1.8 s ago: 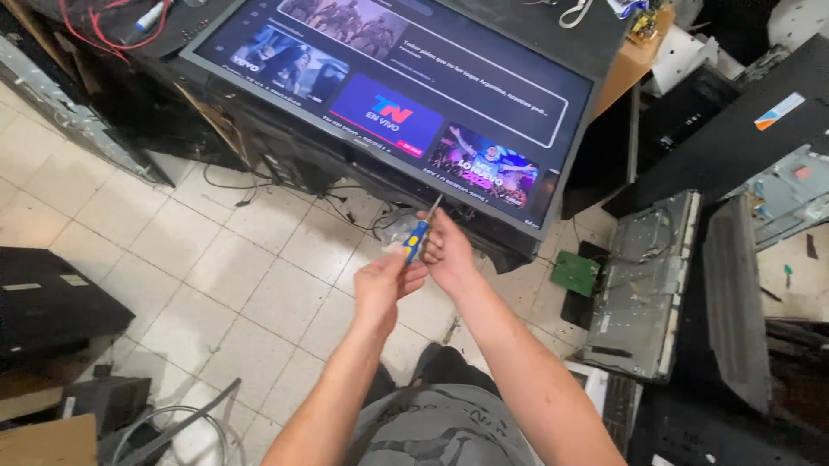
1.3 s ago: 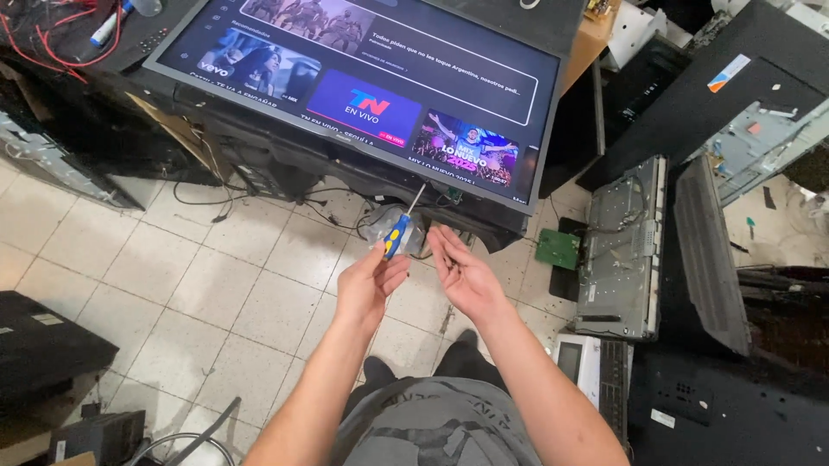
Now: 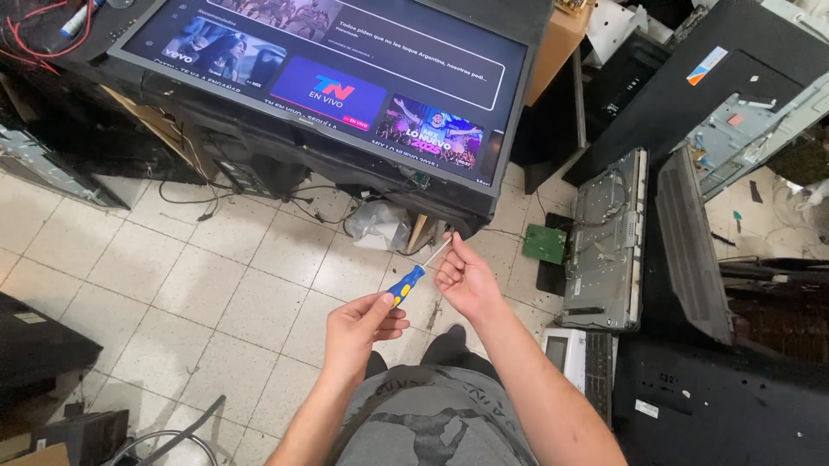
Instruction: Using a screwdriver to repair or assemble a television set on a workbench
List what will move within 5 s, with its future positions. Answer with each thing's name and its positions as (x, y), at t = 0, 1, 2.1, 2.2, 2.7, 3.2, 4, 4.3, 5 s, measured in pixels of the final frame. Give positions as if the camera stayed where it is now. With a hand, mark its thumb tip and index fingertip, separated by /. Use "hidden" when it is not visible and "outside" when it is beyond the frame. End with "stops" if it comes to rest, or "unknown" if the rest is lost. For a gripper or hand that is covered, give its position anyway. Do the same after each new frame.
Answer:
blue and yellow screwdriver: (412, 278) (439, 257) (458, 239) (458, 240) (455, 237) (454, 229) stops
left hand: (390, 298)/(396, 295) (435, 276)/(429, 273) (482, 264)/(441, 241) (430, 250)/(454, 259) (460, 255)/(448, 243) (453, 238)/(445, 240) (465, 234)/(459, 225) (466, 226)/(458, 227) (469, 233)/(446, 216)
right hand: (454, 235)/(447, 237) (463, 211)/(456, 212) (462, 203)/(456, 209) (465, 203)/(456, 209) (463, 200)/(456, 209) (478, 187)/(480, 197) (468, 185)/(467, 196) (469, 185)/(478, 202) (469, 184)/(484, 200)

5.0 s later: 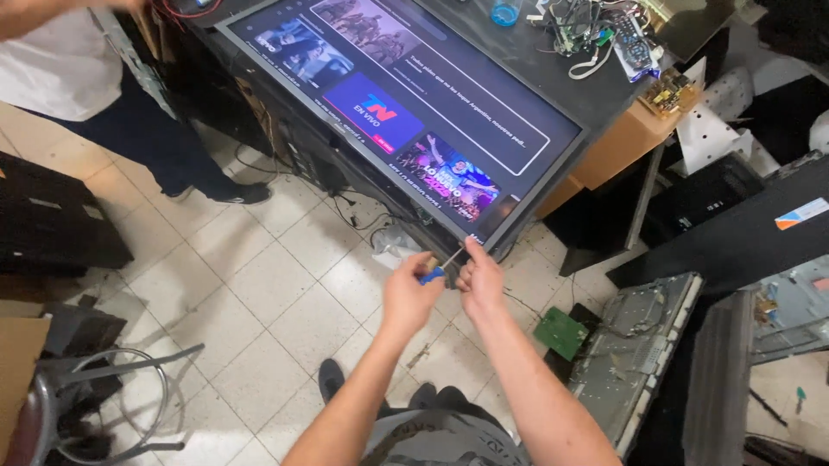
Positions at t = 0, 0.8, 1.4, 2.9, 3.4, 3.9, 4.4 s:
blue and yellow screwdriver: (437, 273) (443, 264) (437, 273) (448, 267) (402, 329) (499, 325) (533, 328)
left hand: (442, 282)/(430, 258) (443, 272)/(438, 275) (448, 275)/(441, 267) (451, 272)/(449, 274) (415, 301)/(422, 311) (496, 315)/(509, 328) (533, 319)/(538, 323)
right hand: (465, 237)/(474, 258) (468, 236)/(478, 261) (468, 237)/(482, 263) (471, 237)/(474, 256) (477, 295)/(478, 279) (531, 230)/(517, 240) (547, 208)/(534, 207)

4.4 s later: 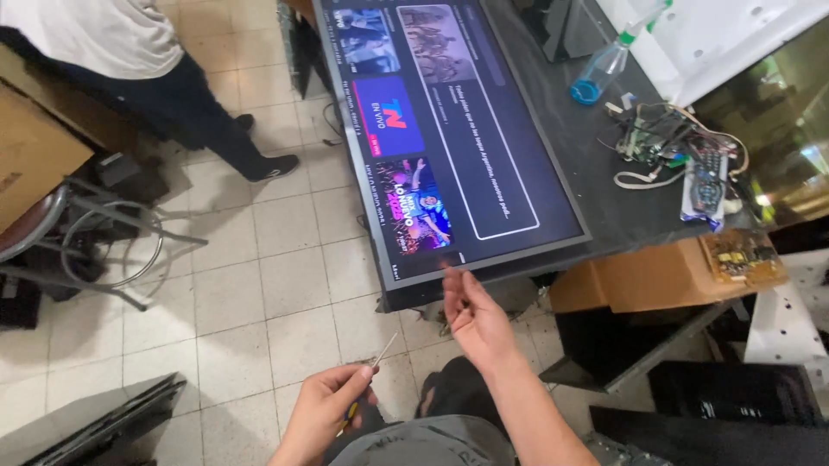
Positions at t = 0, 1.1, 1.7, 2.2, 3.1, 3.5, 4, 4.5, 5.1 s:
blue and yellow screwdriver: (367, 375) (540, 341) (492, 385) (418, 346) (409, 321) (413, 327) (409, 326) (413, 334) (405, 331)
left hand: (367, 366)/(380, 376) (534, 334)/(553, 343) (484, 373)/(495, 370) (425, 359)/(416, 352) (421, 335)/(408, 327) (411, 332)/(408, 323) (426, 329)/(400, 323) (432, 351)/(412, 343) (410, 351)/(391, 347)
right hand: (465, 276)/(458, 270) (519, 270)/(517, 297) (463, 315)/(485, 333) (402, 292)/(397, 302) (406, 284)/(388, 276) (406, 286)/(389, 279) (395, 293)/(397, 298) (398, 298)/(402, 303) (395, 298)/(398, 304)

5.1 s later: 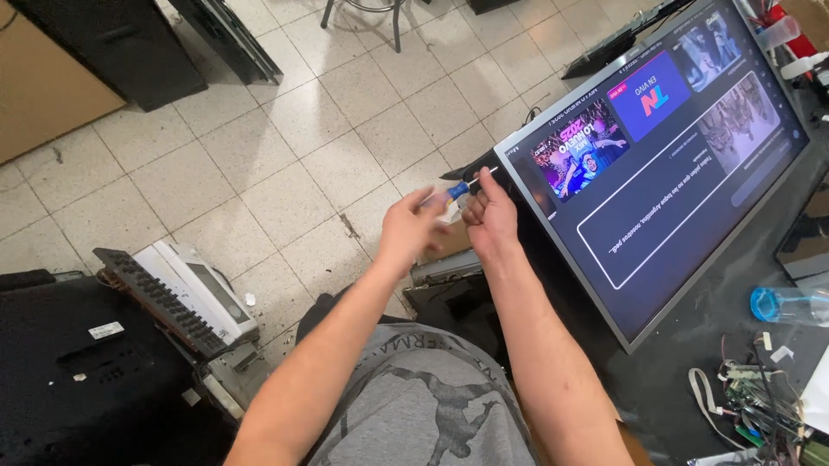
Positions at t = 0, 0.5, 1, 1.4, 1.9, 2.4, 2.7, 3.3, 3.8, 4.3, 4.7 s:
blue and yellow screwdriver: (455, 192) (456, 193) (456, 191) (455, 194) (443, 213) (463, 254) (458, 260) (470, 276) (470, 274) (464, 273) (479, 274)
left hand: (445, 195)/(432, 186) (433, 197)/(438, 210) (431, 195)/(427, 196) (438, 199)/(442, 209) (421, 216)/(429, 226) (438, 257)/(444, 263) (432, 266)/(439, 268) (455, 281)/(457, 277) (452, 280)/(454, 273) (438, 270)/(450, 282) (464, 288)/(463, 279)
right hand: (482, 168)/(474, 177) (485, 172)/(473, 171) (487, 171)/(476, 168) (486, 173)/(475, 167) (508, 229)/(495, 213) (513, 254)/(505, 239) (523, 245)/(517, 264) (541, 245)/(524, 238) (539, 244)/(526, 233) (541, 242)/(531, 227) (542, 236)/(528, 221)

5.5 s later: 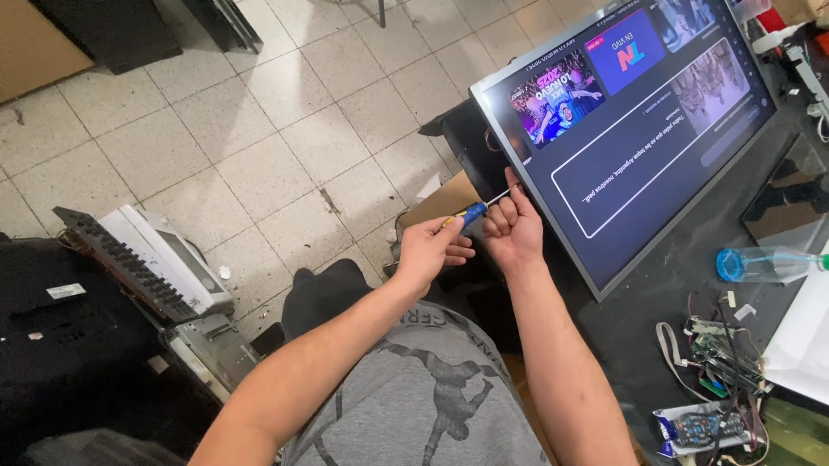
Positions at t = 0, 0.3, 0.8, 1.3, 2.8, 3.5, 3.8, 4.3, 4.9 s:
blue and yellow screwdriver: (473, 212) (474, 214) (475, 213) (485, 205) (477, 202) (478, 211) (469, 214) (477, 243) (477, 267)
left hand: (458, 219)/(459, 218) (457, 218)/(462, 218) (459, 214)/(462, 218) (469, 224)/(478, 206) (469, 209)/(461, 203) (463, 206)/(462, 220) (449, 211)/(451, 225) (454, 241)/(457, 258) (459, 271)/(456, 269)
right hand: (513, 189)/(509, 167) (514, 189)/(510, 166) (513, 189)/(508, 167) (505, 182)/(491, 191) (503, 183)/(489, 181) (502, 210)/(493, 203) (510, 244)/(511, 225) (512, 255)/(496, 240) (535, 250)/(530, 265)

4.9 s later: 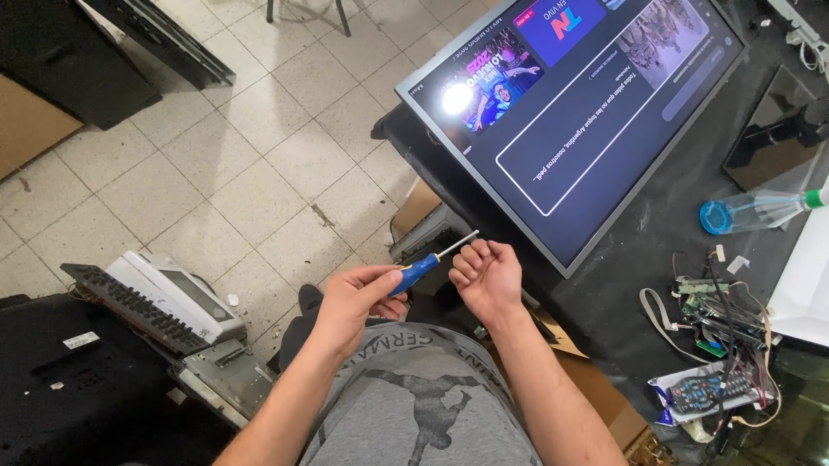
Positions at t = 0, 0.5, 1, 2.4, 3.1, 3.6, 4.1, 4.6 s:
blue and yellow screwdriver: (422, 267) (426, 268) (429, 264) (460, 252) (458, 250) stops
left hand: (400, 274)/(404, 271) (405, 276)/(406, 269) (407, 272)/(410, 269) (438, 256)/(450, 271) (435, 251)/(448, 269) (430, 248)/(442, 264) (433, 247)/(444, 257) (470, 271)/(433, 235)
right hand: (491, 238)/(487, 254) (486, 233)/(470, 222) (487, 230)/(474, 211) (496, 212)/(484, 193) (495, 211)/(484, 194) (494, 213)/(486, 197) (493, 211)/(481, 204) (487, 214)/(480, 215)

